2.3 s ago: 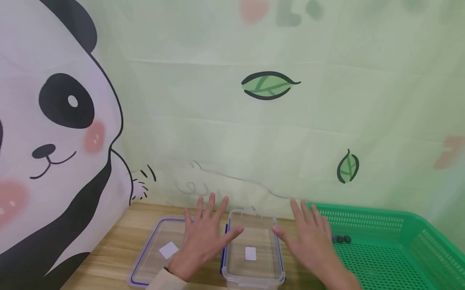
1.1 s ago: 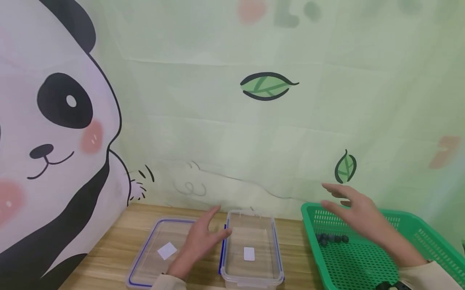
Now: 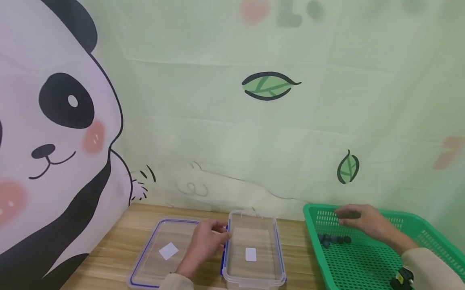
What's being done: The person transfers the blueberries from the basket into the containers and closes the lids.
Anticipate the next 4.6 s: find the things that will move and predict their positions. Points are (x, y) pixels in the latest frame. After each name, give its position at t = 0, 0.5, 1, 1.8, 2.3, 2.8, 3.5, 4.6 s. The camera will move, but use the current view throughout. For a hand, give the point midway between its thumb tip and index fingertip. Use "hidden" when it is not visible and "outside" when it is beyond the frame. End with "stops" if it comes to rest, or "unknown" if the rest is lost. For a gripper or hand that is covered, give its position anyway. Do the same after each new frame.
dark blueberry: (347, 240) (347, 240) (348, 241) (346, 220) (330, 204) (307, 208) (261, 232) (233, 273)
right hand: (325, 212) (331, 218) (334, 231) (332, 211) (320, 197) (298, 199) (256, 221) (230, 261)

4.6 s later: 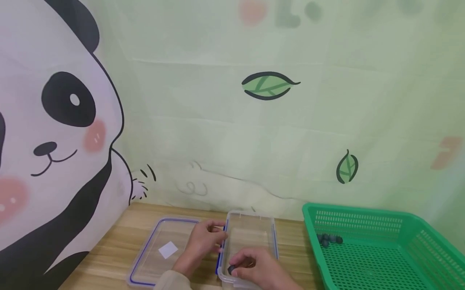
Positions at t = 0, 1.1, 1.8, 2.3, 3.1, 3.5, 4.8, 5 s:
dark blueberry: (232, 270) (231, 242) stops
dark blueberry: (339, 240) (339, 240) (339, 240) (339, 240) (339, 240) (339, 240) (338, 234) (337, 224)
right hand: (229, 260) (258, 227) (288, 208) (305, 199) (322, 211) (326, 220) (326, 225) (324, 216)

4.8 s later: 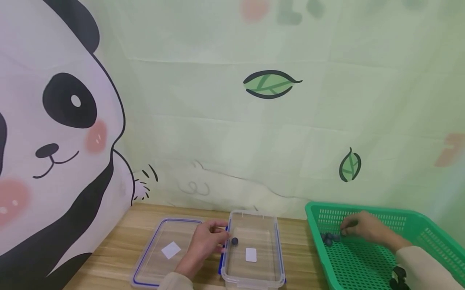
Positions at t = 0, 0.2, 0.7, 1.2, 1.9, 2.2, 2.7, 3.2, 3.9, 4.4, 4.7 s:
dark blueberry: (342, 234) (341, 223) (335, 196) (320, 193) (270, 219) (250, 235) (234, 264) (232, 269) hidden hidden hidden
right hand: (329, 224) (327, 215) (325, 191) (312, 188) (266, 212) (247, 225) (231, 250) (229, 255) (242, 235) (260, 218) (271, 213)

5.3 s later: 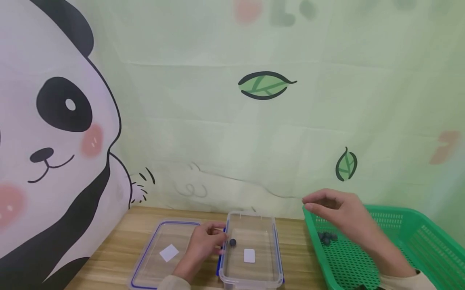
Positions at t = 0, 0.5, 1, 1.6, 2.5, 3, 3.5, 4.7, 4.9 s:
lighter blue blueberry: (334, 237) (334, 237) (334, 237) (334, 237) (334, 237) (325, 212) (313, 198) (264, 218) (255, 225)
right hand: (296, 199) (311, 194) (316, 208) (321, 222) (323, 228) (314, 206) (305, 192) (262, 210) (254, 215)

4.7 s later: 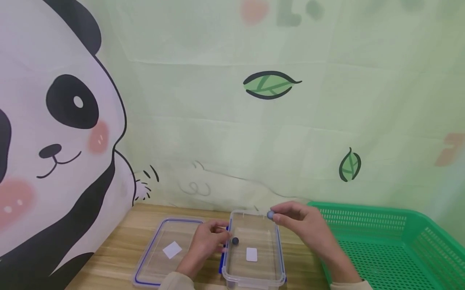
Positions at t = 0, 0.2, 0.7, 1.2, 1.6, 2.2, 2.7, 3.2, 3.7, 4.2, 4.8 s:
lighter blue blueberry: (271, 215) (262, 222) (241, 246) (237, 259) (243, 251) stops
right hand: (266, 209) (257, 214) (237, 235) (232, 247) (234, 246) (252, 225) (272, 212) (303, 195) (314, 200) (320, 216) (320, 229)

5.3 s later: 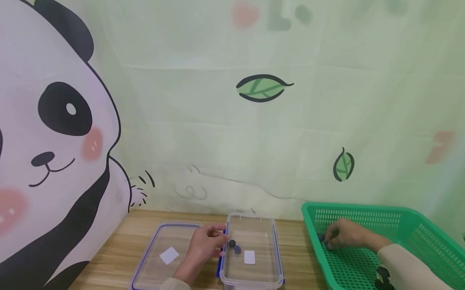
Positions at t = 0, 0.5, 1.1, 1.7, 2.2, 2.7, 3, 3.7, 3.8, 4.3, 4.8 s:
dark blueberry: (328, 245) (329, 228) (323, 206) (289, 219) (260, 242) (243, 268) (242, 274) hidden hidden hidden hidden
right hand: (317, 237) (318, 220) (313, 199) (283, 211) (255, 232) (239, 258) (238, 263) (242, 255) (245, 251) (259, 235) (291, 204)

